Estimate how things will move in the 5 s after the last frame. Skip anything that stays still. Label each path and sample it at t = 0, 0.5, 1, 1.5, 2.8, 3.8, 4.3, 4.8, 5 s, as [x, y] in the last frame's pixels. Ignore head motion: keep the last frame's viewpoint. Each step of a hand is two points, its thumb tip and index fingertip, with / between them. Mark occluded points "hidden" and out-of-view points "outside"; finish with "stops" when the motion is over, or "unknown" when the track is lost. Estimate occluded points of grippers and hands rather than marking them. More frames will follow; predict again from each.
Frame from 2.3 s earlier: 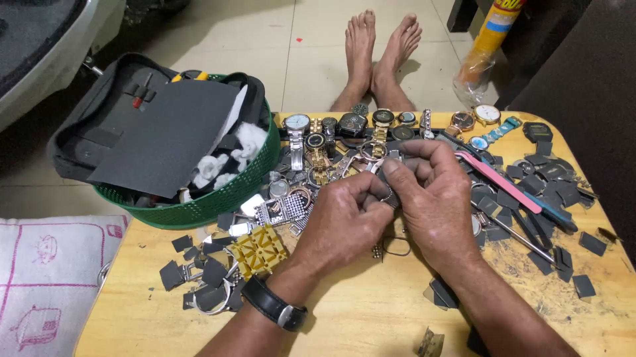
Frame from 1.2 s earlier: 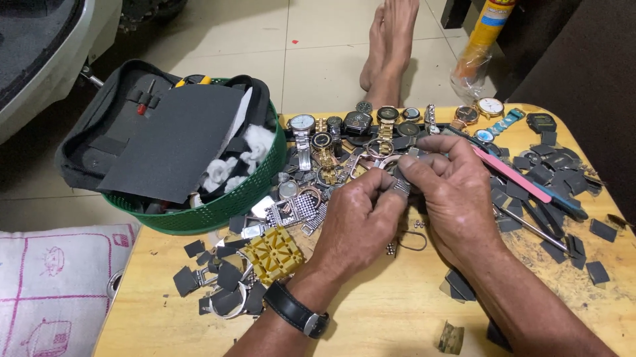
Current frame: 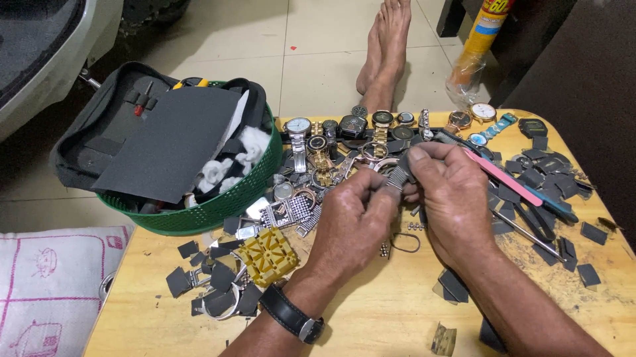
metal-band wristwatch with gold case: [396, 179] [392, 196] [387, 185] [403, 195] [409, 193] [402, 192] [385, 196] [379, 192] [386, 193]
small dark sandpaper piece: [406, 165] [385, 181] [389, 186] [404, 172] [415, 166] [410, 171] [396, 182] [387, 184] [394, 182]
left hand: [393, 195]/[393, 205] [389, 194]/[405, 179] [392, 202]/[381, 158] [398, 205]/[388, 164] [415, 209]/[409, 192] [405, 202]/[412, 198] [397, 205]/[404, 185] [399, 198]/[408, 184] [403, 201]/[409, 189]
right hand: [413, 160]/[414, 149] [388, 172]/[397, 144] [396, 180]/[404, 152] [411, 160]/[416, 150] [426, 157]/[430, 144] [417, 162]/[421, 148] [401, 172]/[407, 151] [393, 175]/[401, 150] [401, 172]/[410, 149]

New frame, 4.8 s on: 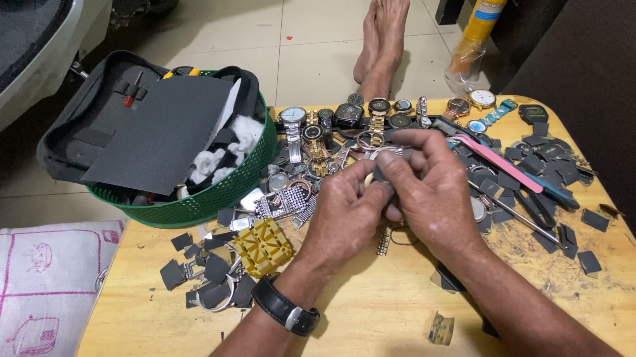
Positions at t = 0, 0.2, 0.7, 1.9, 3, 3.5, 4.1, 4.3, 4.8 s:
metal-band wristwatch with gold case: [372, 180] [378, 181] [392, 181] [391, 180] [380, 183] [376, 178] [395, 184] [385, 184] [396, 187]
small dark sandpaper piece: [380, 173] [386, 169] [399, 161] [399, 161] [383, 169] [386, 169] [396, 165] [390, 171] [395, 164]
left hand: [392, 186]/[400, 171] [395, 189]/[402, 177] [399, 195]/[410, 182] [402, 190]/[406, 196] [390, 185]/[410, 170] [388, 186]/[391, 181] [404, 198]/[408, 198] [395, 192]/[400, 197] [404, 202]/[406, 208]
right hand: [386, 163]/[393, 137] [393, 159]/[402, 136] [406, 148]/[416, 135] [405, 152]/[415, 131] [389, 156]/[396, 139] [389, 160]/[386, 145] [401, 152]/[411, 137] [396, 157]/[407, 141] [402, 152]/[413, 140]

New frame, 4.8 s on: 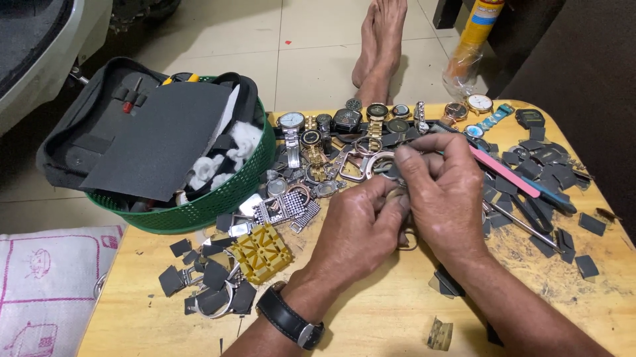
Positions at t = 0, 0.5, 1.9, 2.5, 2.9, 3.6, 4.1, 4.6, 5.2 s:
metal-band wristwatch with gold case: [397, 192] [393, 192] [393, 192] [392, 192] [399, 186] [381, 185] [388, 195] [387, 196] [393, 195]
small dark sandpaper piece: [396, 170] [392, 174] [400, 175] [403, 176] [409, 145] [382, 175] [399, 188] [397, 180] [404, 179]
left hand: [406, 207]/[407, 214] [399, 204]/[411, 195] [401, 201]/[407, 212] [407, 199]/[410, 205] [402, 197]/[411, 195] [388, 189]/[408, 176] [400, 204]/[405, 197] [402, 201]/[406, 193] [402, 209]/[403, 189]
right hand: [403, 158]/[415, 146] [397, 164]/[413, 133] [406, 165]/[420, 128] [409, 159]/[420, 132] [414, 153]/[426, 128] [388, 164]/[388, 145] [408, 181]/[419, 157] [404, 173]/[413, 155] [407, 171]/[413, 155]

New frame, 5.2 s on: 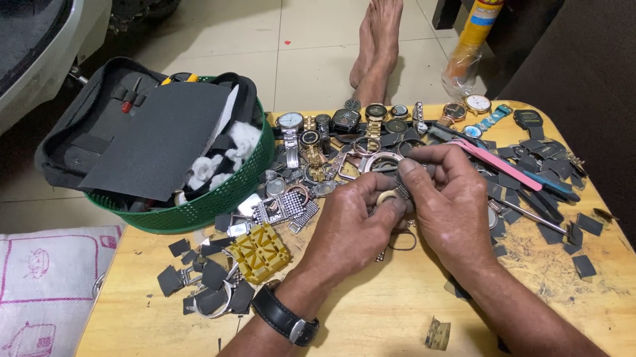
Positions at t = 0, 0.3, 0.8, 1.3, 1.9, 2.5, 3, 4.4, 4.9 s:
metal-band wristwatch with gold case: [392, 195] [386, 195] [381, 190] [386, 192] [401, 193] [406, 198] [395, 197] [392, 200] [384, 200]
small dark sandpaper piece: [401, 179] [393, 182] [387, 188] [395, 181] [406, 175] [410, 175] [403, 180] [406, 182] [392, 188]
left hand: [400, 209]/[402, 189] [396, 206]/[403, 191] [389, 198]/[399, 187] [394, 201]/[389, 178] [403, 200]/[402, 200] [401, 206]/[407, 203] [410, 205]/[406, 203] [410, 207]/[409, 219] [402, 199]/[408, 206]
right hand: [405, 171]/[411, 156] [398, 176]/[403, 157] [392, 183]/[400, 150] [398, 172]/[405, 159] [412, 168]/[424, 148] [419, 166]/[427, 149] [411, 174]/[426, 143] [412, 172]/[427, 145] [400, 181]/[409, 143]

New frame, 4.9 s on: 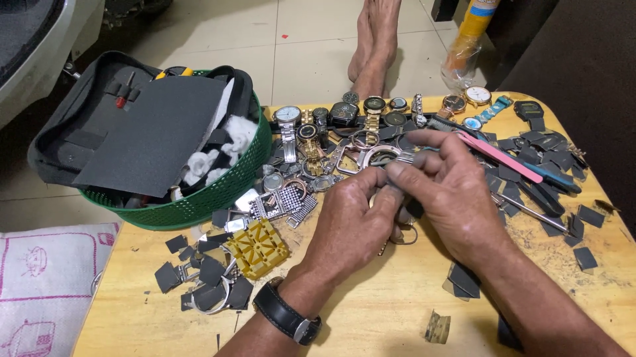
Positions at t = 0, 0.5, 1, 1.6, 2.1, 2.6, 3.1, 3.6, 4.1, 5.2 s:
left hand: [401, 192]/[407, 198] [390, 189]/[401, 180] [390, 191]/[403, 177] [385, 191]/[396, 175] [394, 199]/[403, 178] [394, 192]/[403, 175] [398, 201]/[406, 179] [398, 198]/[406, 183] [387, 198]/[406, 188] [394, 200]/[402, 177]
right hand: [399, 173]/[408, 135] [394, 172]/[405, 135] [394, 174]/[402, 140] [393, 175]/[398, 147] [397, 163]/[399, 152] [391, 174]/[396, 143] [401, 164]/[401, 150] [393, 169]/[397, 150] [400, 164]/[403, 137] [399, 170]/[404, 136]

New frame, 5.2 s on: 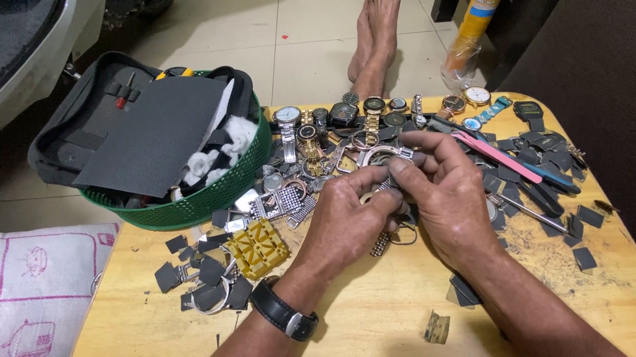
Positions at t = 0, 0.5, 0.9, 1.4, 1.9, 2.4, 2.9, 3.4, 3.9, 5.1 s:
metal-band wristwatch with gold case: [381, 189] [392, 193] [392, 194] [382, 191] stops
small dark sandpaper piece: [394, 177] [403, 145] [405, 145] [392, 176] [381, 181] [389, 170] [381, 184] [382, 181] [389, 169] [385, 175]
left hand: [393, 200]/[400, 177] [395, 206]/[411, 191] [397, 208]/[412, 190] [392, 203]/[403, 184] [393, 192]/[399, 183] [395, 206]/[406, 178] [391, 202]/[400, 173] [392, 203]/[400, 184] [391, 208]/[400, 175] [387, 209]/[404, 174]
right hand: [397, 171]/[403, 136] [407, 160]/[412, 139] [409, 158]/[418, 138] [398, 169]/[405, 133] [387, 179]/[397, 134] [394, 166]/[393, 148] [385, 183]/[383, 153] [385, 181]/[383, 153] [395, 168]/[391, 150] [393, 170]/[400, 131]

